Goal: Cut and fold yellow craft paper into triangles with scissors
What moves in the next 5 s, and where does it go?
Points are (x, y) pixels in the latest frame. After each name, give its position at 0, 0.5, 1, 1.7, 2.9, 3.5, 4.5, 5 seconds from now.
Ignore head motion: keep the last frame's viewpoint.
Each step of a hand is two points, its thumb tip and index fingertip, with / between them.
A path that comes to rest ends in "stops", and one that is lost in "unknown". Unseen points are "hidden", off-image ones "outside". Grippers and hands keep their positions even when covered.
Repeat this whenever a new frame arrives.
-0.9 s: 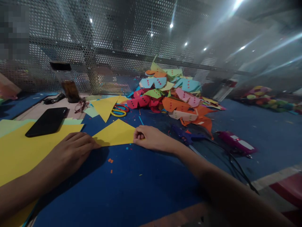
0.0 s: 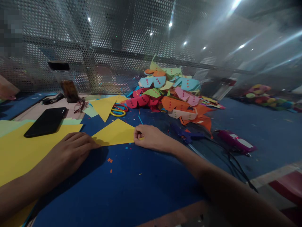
yellow paper triangle: (118, 132) (117, 132) (117, 132) (117, 132) (118, 133) (118, 133) (111, 132) (110, 131)
left hand: (92, 147)/(100, 148) (92, 147)/(100, 148) (92, 149)/(101, 148) (92, 149)/(100, 149) (91, 148)/(103, 147) (91, 149)/(102, 147) (91, 145)/(100, 147) (96, 142)/(93, 145)
right hand: (138, 140)/(137, 140) (142, 140)/(140, 140) (145, 139)/(141, 138) (147, 140)/(141, 138) (155, 138)/(145, 137) (152, 134)/(145, 136) (115, 140)/(116, 141) (116, 140)/(116, 141)

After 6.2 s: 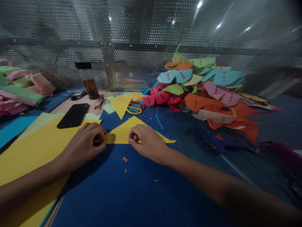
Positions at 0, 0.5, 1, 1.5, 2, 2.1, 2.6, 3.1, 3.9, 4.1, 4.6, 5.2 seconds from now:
left hand: (104, 141)/(102, 143) (104, 141)/(101, 142) (101, 139)/(102, 138) (98, 139)/(102, 138) (92, 139)/(101, 138) (94, 137)/(102, 137) (111, 142)/(111, 139) (110, 142)/(111, 140) (110, 142)/(112, 142) (110, 142)/(113, 142) (110, 143)/(113, 141) (110, 142)/(112, 144)
right hand: (131, 139)/(132, 140) (131, 139)/(132, 141) (131, 139)/(132, 141) (131, 139)/(131, 141) (132, 139)/(132, 141) (132, 139)/(132, 141) (128, 141)/(131, 142) (130, 139)/(129, 140) (129, 142)/(129, 141) (129, 141)/(128, 140) (129, 140)/(127, 139) (126, 145)/(128, 144)

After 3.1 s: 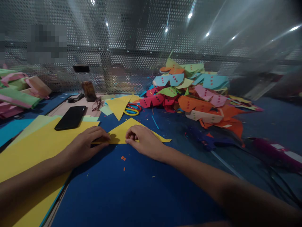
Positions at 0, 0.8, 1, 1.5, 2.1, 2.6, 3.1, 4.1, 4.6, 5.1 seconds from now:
yellow paper triangle: (124, 131) (123, 130) (123, 130) (123, 131) (124, 130) (124, 132) (125, 132) (126, 133) (129, 133) (130, 133)
left hand: (108, 142)/(109, 140) (108, 142)/(110, 142) (108, 142)/(111, 142) (109, 143)/(111, 141) (108, 142)/(110, 144) (109, 142)/(105, 145) (110, 141)/(105, 143) (111, 141)/(102, 144) (108, 140)/(103, 143) (105, 139)/(104, 141)
right hand: (127, 139)/(127, 139) (127, 142)/(127, 141) (127, 141)/(126, 140) (127, 140)/(125, 139) (124, 144)/(126, 144) (125, 143)/(129, 144) (126, 142)/(130, 143) (130, 142)/(134, 143) (138, 141)/(141, 143) (142, 141)/(145, 142)

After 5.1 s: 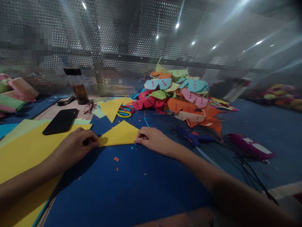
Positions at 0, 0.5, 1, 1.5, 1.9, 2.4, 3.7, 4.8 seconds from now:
left hand: (98, 141)/(97, 143) (99, 142)/(97, 143) (99, 141)/(100, 143) (99, 143)/(102, 146) (99, 146)/(102, 149) (92, 150)/(102, 152) (106, 153)/(114, 145) (106, 153)/(116, 145)
right hand: (135, 141)/(138, 142) (139, 141)/(141, 142) (141, 140)/(144, 141) (143, 139)/(144, 140) (143, 140)/(145, 140) (143, 140)/(145, 140) (145, 140)/(148, 140) (147, 140)/(151, 141)

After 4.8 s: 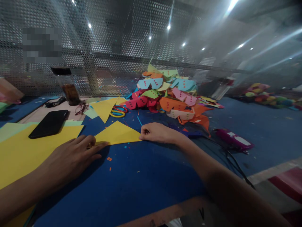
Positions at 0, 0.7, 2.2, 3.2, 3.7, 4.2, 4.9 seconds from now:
left hand: (99, 153)/(109, 144) (99, 154)/(110, 145) (100, 154)/(109, 144) (100, 155)/(109, 144) (101, 155)/(109, 144) (109, 157)/(114, 145) (110, 156)/(114, 145)
right hand: (141, 138)/(144, 139) (142, 138)/(145, 138) (145, 138)/(147, 138) (151, 137)/(150, 137) (154, 137)/(152, 137) (153, 136)/(152, 137) (122, 139)/(122, 141)

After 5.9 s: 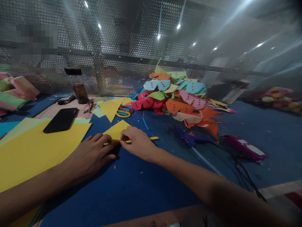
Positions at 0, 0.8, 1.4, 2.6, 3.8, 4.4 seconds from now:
right hand: (122, 140)/(123, 142) (125, 141)/(125, 141) (134, 141)/(132, 141) (147, 140)/(145, 139) (156, 140)/(149, 140) (143, 135)/(139, 136)

